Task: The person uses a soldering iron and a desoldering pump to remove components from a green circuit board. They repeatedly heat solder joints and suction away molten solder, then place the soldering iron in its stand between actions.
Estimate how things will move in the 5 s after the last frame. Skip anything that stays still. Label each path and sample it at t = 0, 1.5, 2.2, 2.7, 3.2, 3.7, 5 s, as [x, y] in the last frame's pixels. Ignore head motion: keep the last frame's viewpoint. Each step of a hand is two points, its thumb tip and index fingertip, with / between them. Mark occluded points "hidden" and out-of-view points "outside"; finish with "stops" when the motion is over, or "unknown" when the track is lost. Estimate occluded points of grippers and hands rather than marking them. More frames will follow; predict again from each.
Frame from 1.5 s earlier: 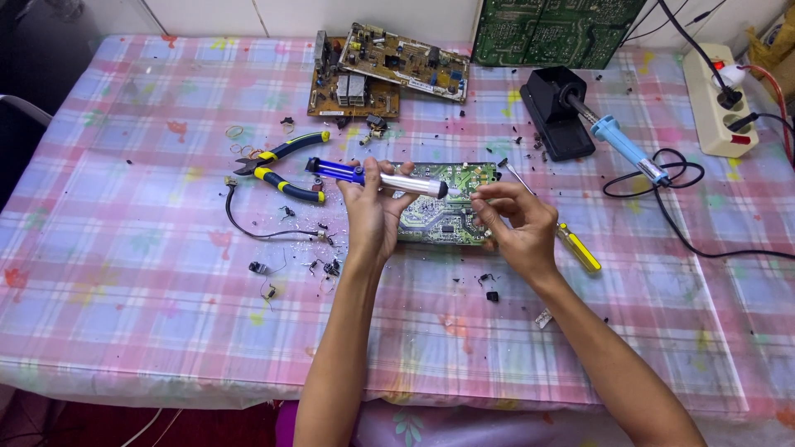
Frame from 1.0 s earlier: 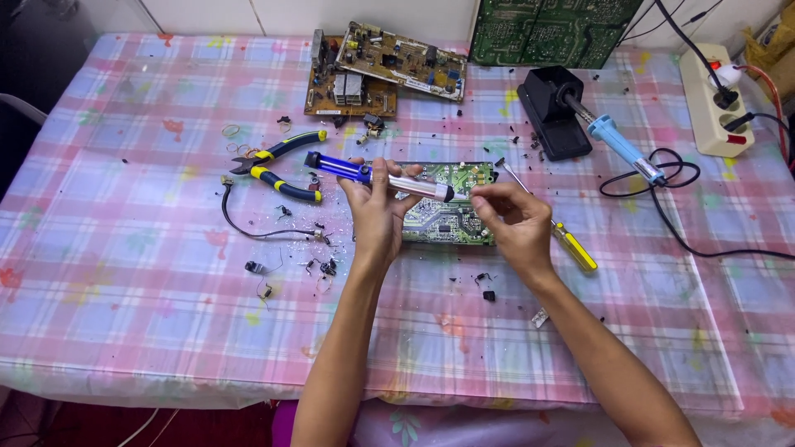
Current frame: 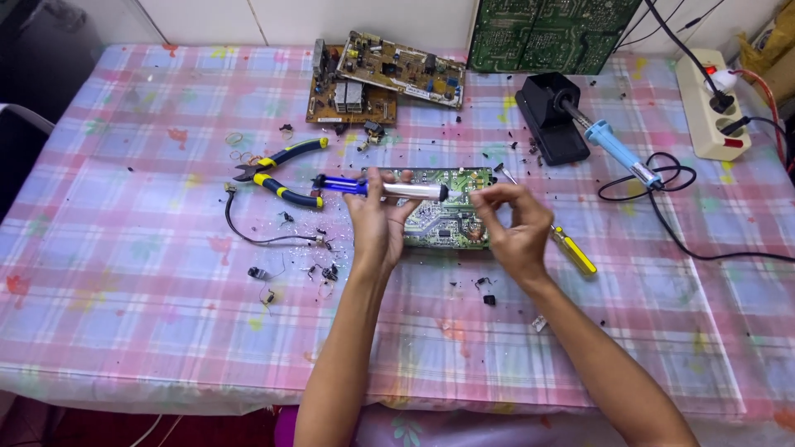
blue and silver desoldering pump: [380, 187] [372, 187] [367, 172] [349, 177] [343, 189] [331, 196] [373, 178]
light blue soldering iron: [607, 139] [607, 139] [606, 139] [593, 162] [529, 186] [531, 186] [483, 236]
small coil of thin copper wire: [476, 233] [480, 224] hidden hidden hidden hidden [589, 231]
left hand: [365, 172]/[360, 173] [364, 171]/[354, 173] [381, 170]/[375, 165] [354, 179]/[364, 191] [350, 187]/[344, 183] [336, 190]/[333, 183] [388, 170]/[378, 165]
right hand: [473, 196]/[482, 193] [474, 190]/[483, 184] [587, 147]/[609, 144] [594, 157]/[601, 158] [534, 175]/[539, 176] [538, 176]/[542, 178] [484, 240]/[490, 240]

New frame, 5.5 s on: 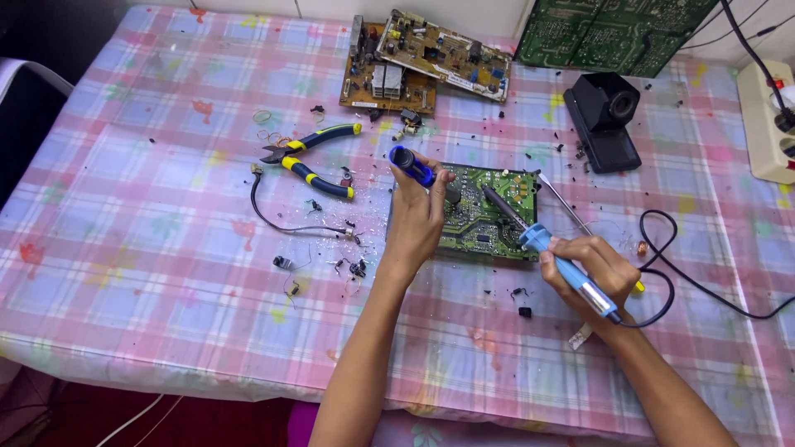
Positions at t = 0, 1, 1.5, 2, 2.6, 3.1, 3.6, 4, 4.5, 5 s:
blue and silver desoldering pump: [426, 176] [437, 179] [454, 184] [462, 189] [496, 118] [420, 180] [446, 187] stops
light blue soldering iron: [548, 251] [575, 253] [587, 241] [598, 241] [605, 240] [595, 239] [585, 234] [583, 233] [569, 174] [556, 154]
left hand: [442, 169]/[431, 163] [456, 177]/[443, 165] [474, 186]/[461, 177] [480, 190]/[468, 182] [512, 125]/[502, 107] [436, 176]/[418, 167] [464, 191]/[449, 178] stops
right hand: [547, 250]/[554, 257] [570, 240]/[573, 250] [586, 230]/[586, 234] [596, 229]/[594, 233] [599, 226]/[597, 231] [593, 225]/[592, 229] [588, 223]/[587, 228] [587, 217]/[584, 226] [564, 160]/[572, 171] [552, 143]/[559, 149]

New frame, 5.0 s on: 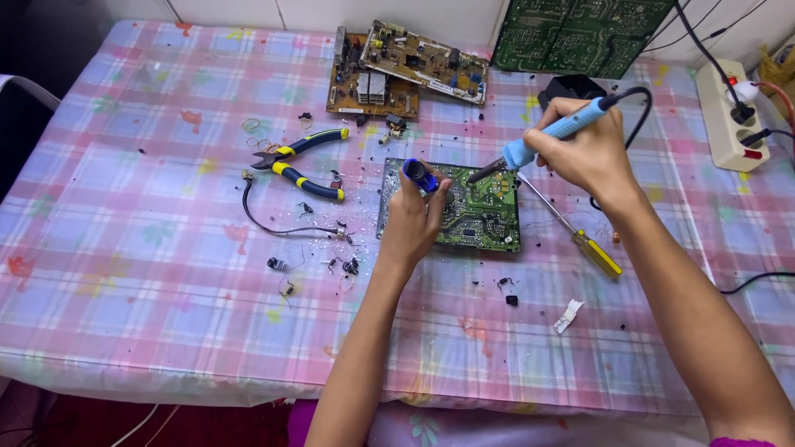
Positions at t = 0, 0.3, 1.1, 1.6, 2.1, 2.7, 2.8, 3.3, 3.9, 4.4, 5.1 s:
blue and silver desoldering pump: [429, 183] [429, 183] [398, 183] [374, 181] [385, 199] [385, 204] [385, 210] [391, 190] [444, 197] [450, 202] [453, 197]
light blue soldering iron: [532, 145] [529, 139] [505, 107] [521, 109] [519, 112] [518, 111] [511, 120] [547, 129] [520, 116] [552, 126] [576, 188]
left hand: [449, 184]/[433, 177] [448, 185]/[432, 176] [415, 181]/[399, 174] [390, 177]/[382, 177] [404, 189]/[382, 197] [404, 202]/[379, 197] [406, 212]/[384, 200] [413, 184]/[397, 175] [460, 202]/[452, 189] [467, 206]/[459, 194] [469, 201]/[462, 184]
right hand: [529, 137]/[535, 142] [520, 144]/[525, 141] [491, 136]/[497, 118] [503, 128]/[508, 115] [502, 134]/[505, 119] [498, 131]/[505, 121] [494, 132]/[501, 127] [532, 124]/[541, 142] [502, 118]/[511, 122] [534, 122]/[549, 134] [575, 176]/[574, 183]

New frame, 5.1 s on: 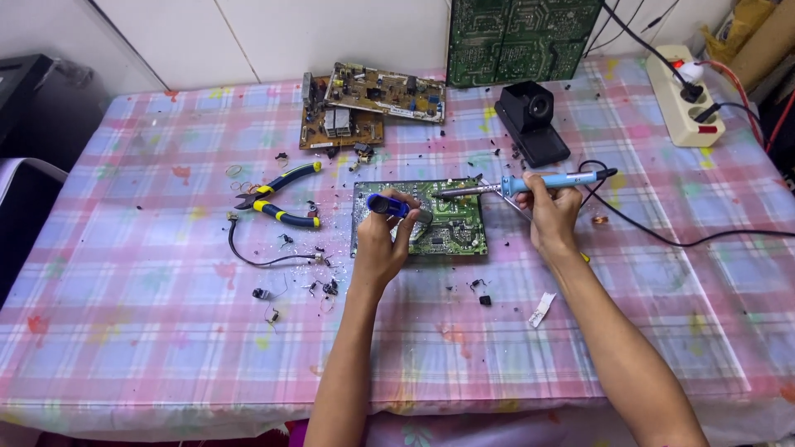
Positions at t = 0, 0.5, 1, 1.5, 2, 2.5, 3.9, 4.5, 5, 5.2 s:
blue and silver desoldering pump: [400, 209] [398, 208] [396, 207] [388, 206] [348, 201] [331, 200] [421, 238] [413, 223] [353, 218] [337, 209]
light blue soldering iron: [524, 185] [622, 138] [583, 140] [576, 142] stops
small coil of thin copper wire: [599, 220] [599, 220] [599, 220] [584, 229] [569, 239] [556, 247] hidden hidden hidden hidden
left hand: [416, 211]/[406, 197] [413, 212]/[405, 201] [410, 211]/[403, 201] [402, 209]/[393, 199] [349, 195]/[338, 189] [305, 196]/[323, 183] [438, 248]/[419, 220] [430, 237]/[418, 208] [359, 242]/[357, 215] [341, 235]/[342, 210]
right hand: [525, 174]/[525, 181] [629, 126]/[631, 129] [574, 136]/[596, 131] [597, 224]/[606, 207] [595, 225]/[607, 220] [537, 199]/[532, 189] [501, 171]/[503, 177] [476, 192]/[473, 167] [332, 211]/[313, 200] [313, 205]/[306, 202]

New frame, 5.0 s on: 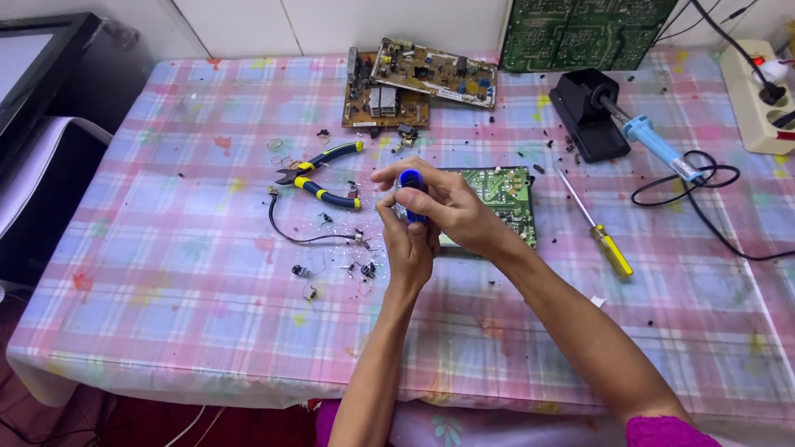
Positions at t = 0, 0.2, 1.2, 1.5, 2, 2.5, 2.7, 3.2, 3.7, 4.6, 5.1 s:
blue and silver desoldering pump: [412, 201] [395, 190] [362, 203] [375, 192] [394, 199] [393, 197] [379, 205] [415, 214] [413, 214] [469, 235] [464, 234]
small coil of thin copper wire: hidden hidden [578, 242] [558, 247] [509, 258] [498, 260] [493, 261] [480, 263] hidden hidden hidden
left hand: [415, 227]/[408, 199] [397, 219]/[394, 192] [345, 191]/[353, 188] [358, 189]/[370, 183] [378, 188]/[405, 174] [372, 191]/[384, 180] [388, 195]/[384, 189] [463, 210]/[449, 195] [461, 207]/[444, 194] [488, 230]/[485, 223] [478, 230]/[479, 220]
right hand: [399, 193]/[378, 180] [376, 185]/[366, 181] [566, 193]/[559, 188] [548, 192]/[557, 188] [513, 197]/[500, 190] [498, 219]/[500, 219] [509, 208]/[512, 210] [486, 220]/[479, 220] [479, 231]/[488, 201] [504, 218]/[500, 214] [500, 219]/[498, 216]

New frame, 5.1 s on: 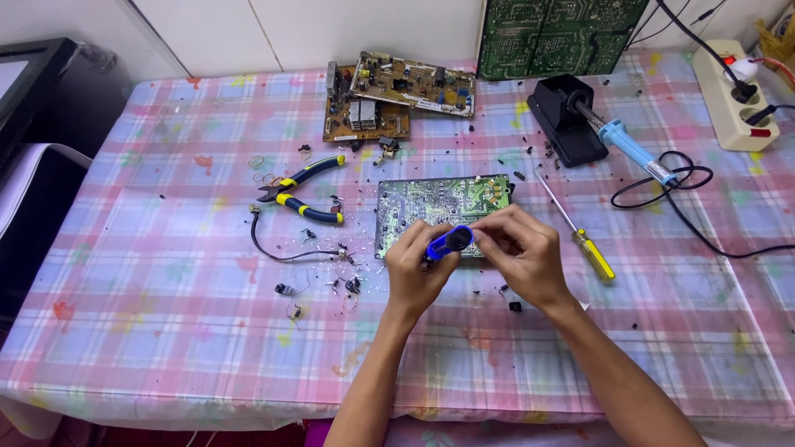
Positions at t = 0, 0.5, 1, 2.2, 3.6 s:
blue and silver desoldering pump: [441, 247] [450, 246] [428, 232] [452, 249] [444, 253]
left hand: [454, 242]/[455, 232] [457, 241]/[457, 230] [467, 237]/[466, 234] [474, 240]/[465, 245] [461, 246]/[466, 232]
right hand: [475, 231]/[473, 228] [475, 230]/[470, 227] [477, 222]/[477, 210] [477, 228]/[477, 224] [502, 212]/[496, 213]

